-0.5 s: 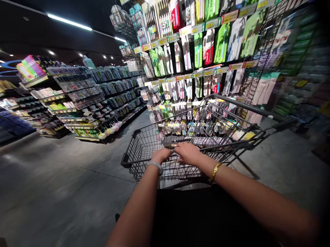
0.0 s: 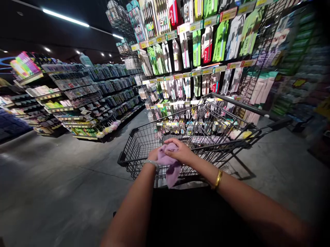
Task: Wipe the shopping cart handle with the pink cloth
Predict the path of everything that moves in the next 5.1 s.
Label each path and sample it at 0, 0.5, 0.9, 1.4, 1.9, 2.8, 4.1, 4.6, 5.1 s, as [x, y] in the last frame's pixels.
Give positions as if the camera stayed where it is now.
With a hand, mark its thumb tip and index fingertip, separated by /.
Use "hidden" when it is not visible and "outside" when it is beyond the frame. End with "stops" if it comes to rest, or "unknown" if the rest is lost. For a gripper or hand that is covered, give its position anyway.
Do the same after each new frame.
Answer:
pink cloth: [170, 162] [172, 155] [180, 156] [196, 155] [207, 150] [210, 153] [198, 156] [199, 157] [208, 150]
right hand: [167, 153]/[166, 144] [172, 156]/[172, 152] [179, 157]/[179, 152] [190, 152]/[192, 148] [203, 146]/[202, 144] [204, 150]/[205, 147] [195, 157]/[195, 152] [198, 162]/[196, 153] [202, 149]/[205, 146]

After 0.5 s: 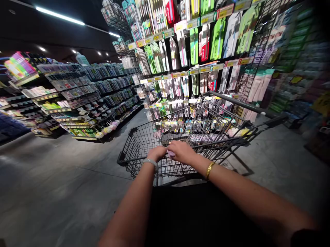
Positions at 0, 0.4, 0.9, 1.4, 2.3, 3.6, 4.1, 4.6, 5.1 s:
pink cloth: [171, 154] [179, 155] [195, 153] [206, 148] [208, 150] [196, 154] [198, 155] [207, 147] [198, 143]
right hand: [171, 154]/[171, 150] [178, 155]/[178, 150] [188, 150]/[191, 146] [201, 144]/[201, 142] [203, 148]/[203, 145] [194, 155]/[193, 150] [197, 159]/[195, 151] [201, 146]/[204, 144] [192, 145]/[196, 142]

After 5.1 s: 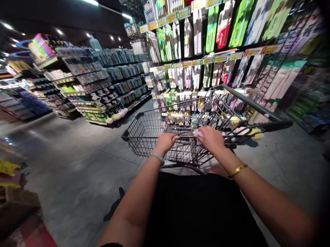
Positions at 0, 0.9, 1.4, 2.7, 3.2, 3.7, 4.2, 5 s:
pink cloth: [200, 136] [210, 133] [203, 131] [194, 142] [211, 144] [229, 141] [257, 125] [275, 133]
left hand: [179, 137]/[173, 142] [194, 135]/[192, 136] [193, 136]/[192, 135] [186, 144]/[193, 134] [185, 146]/[194, 134] [185, 146]/[193, 133] [183, 144]/[189, 135] [171, 143]/[175, 138]
right hand: [193, 137]/[198, 135] [209, 137]/[208, 129] [205, 140]/[201, 137] [196, 148]/[191, 147] [213, 152]/[208, 150] [233, 146]/[227, 145] [256, 132]/[250, 127] [273, 121]/[264, 118]

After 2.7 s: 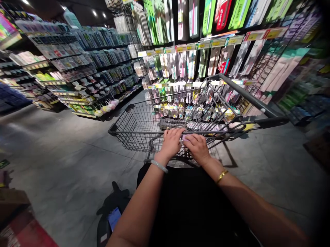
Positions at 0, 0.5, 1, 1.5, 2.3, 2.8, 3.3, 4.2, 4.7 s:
pink cloth: [186, 139] [203, 141] [222, 139] [254, 123] [274, 134] [231, 138] [195, 132] [205, 113] [207, 102]
dark wire shopping cart: [183, 122] [183, 122] [182, 125] [180, 125] [179, 128] [173, 132] [168, 138] [163, 139] [164, 136]
left hand: [177, 142]/[185, 131] [176, 144]/[186, 131] [176, 144]/[185, 130] [174, 141]/[181, 132] [162, 141]/[166, 135] [204, 155]/[203, 151] [185, 166]/[192, 164] [178, 173]/[185, 167] [203, 160]/[205, 160]
right hand: [187, 146]/[182, 144] [205, 150]/[200, 148] [226, 145]/[220, 144] [252, 131]/[246, 126] [273, 121]/[263, 118] [236, 134]/[225, 129] [201, 138]/[189, 138] [211, 119]/[205, 118] [210, 110]/[207, 106]

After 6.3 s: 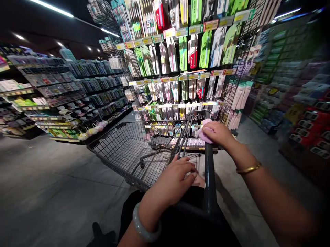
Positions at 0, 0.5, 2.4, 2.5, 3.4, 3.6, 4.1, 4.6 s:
pink cloth: [206, 132] [208, 141] [268, 174] [250, 177] [206, 161] [212, 160] [223, 158] [230, 144]
dark wire shopping cart: [155, 156] [154, 155] [155, 153] [154, 154] [156, 152] [156, 151] [160, 150] [160, 147]
left hand: [196, 176]/[201, 176] [194, 172]/[198, 175] [193, 185]/[191, 194] [194, 186]/[190, 194] [198, 175]/[196, 185] [202, 163]/[200, 172] [201, 146]/[205, 147] [187, 161]/[177, 162]
right hand: [203, 131]/[203, 137] [216, 140]/[210, 145] unknown

